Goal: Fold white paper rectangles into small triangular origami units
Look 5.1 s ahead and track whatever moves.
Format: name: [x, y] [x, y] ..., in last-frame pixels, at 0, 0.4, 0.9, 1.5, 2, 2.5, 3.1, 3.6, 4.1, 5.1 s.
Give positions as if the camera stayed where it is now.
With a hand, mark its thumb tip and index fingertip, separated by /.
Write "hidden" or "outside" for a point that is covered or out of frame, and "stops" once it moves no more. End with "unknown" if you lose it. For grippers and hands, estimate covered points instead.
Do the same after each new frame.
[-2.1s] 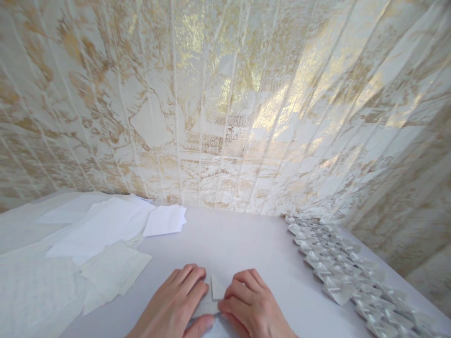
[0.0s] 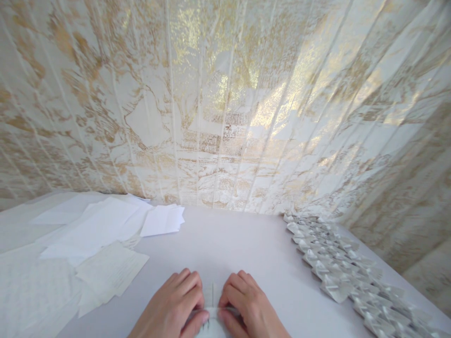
folded white paper with writing: [212, 302] [212, 306] [214, 306] [213, 307] [214, 307] [211, 316] [212, 310] [212, 302] stops
left hand: [200, 309]/[198, 318] [200, 305]/[200, 314] [199, 306]/[206, 306] [181, 313]/[213, 292] [194, 312]/[211, 302] [205, 322]/[209, 307] [192, 321]/[205, 321] [199, 311]/[199, 317] [202, 307]/[203, 317] [205, 312]/[203, 315]
right hand: [223, 312]/[221, 314] [224, 309]/[222, 308] [222, 313]/[220, 304] [253, 314]/[222, 301] outside/[216, 305] [236, 326]/[226, 318] [213, 318]/[219, 320] [221, 316]/[220, 312] [217, 312]/[219, 309] [216, 308]/[221, 313]

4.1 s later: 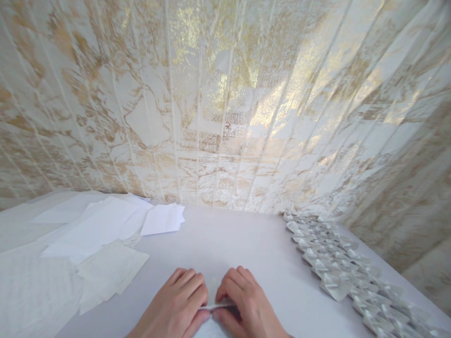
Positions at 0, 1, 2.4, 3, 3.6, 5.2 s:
left hand: [202, 305]/[203, 314] [205, 310]/[203, 313] [201, 312]/[202, 312] [206, 305]/[200, 311] [200, 308]/[208, 304] unknown
right hand: [217, 310]/[219, 307] [216, 306]/[221, 311] [218, 311]/[224, 309] [219, 307]/[223, 308] [222, 308]/[221, 301] [257, 311]/[224, 290]

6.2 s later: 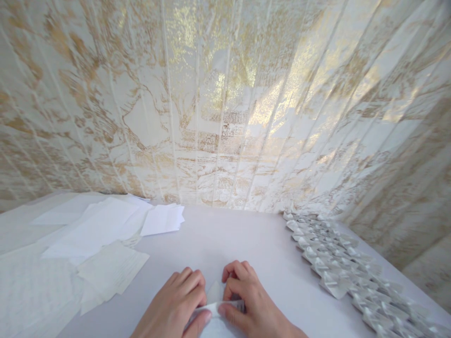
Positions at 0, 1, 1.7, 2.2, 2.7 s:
left hand: [203, 310]/[201, 316] [206, 309]/[209, 307] [189, 313]/[206, 314] [200, 307]/[205, 311] [207, 312]/[205, 312]
right hand: [221, 312]/[226, 312] [221, 312]/[219, 298] [260, 315]/[224, 310] [244, 318]/[216, 315] [222, 330]/[213, 312]

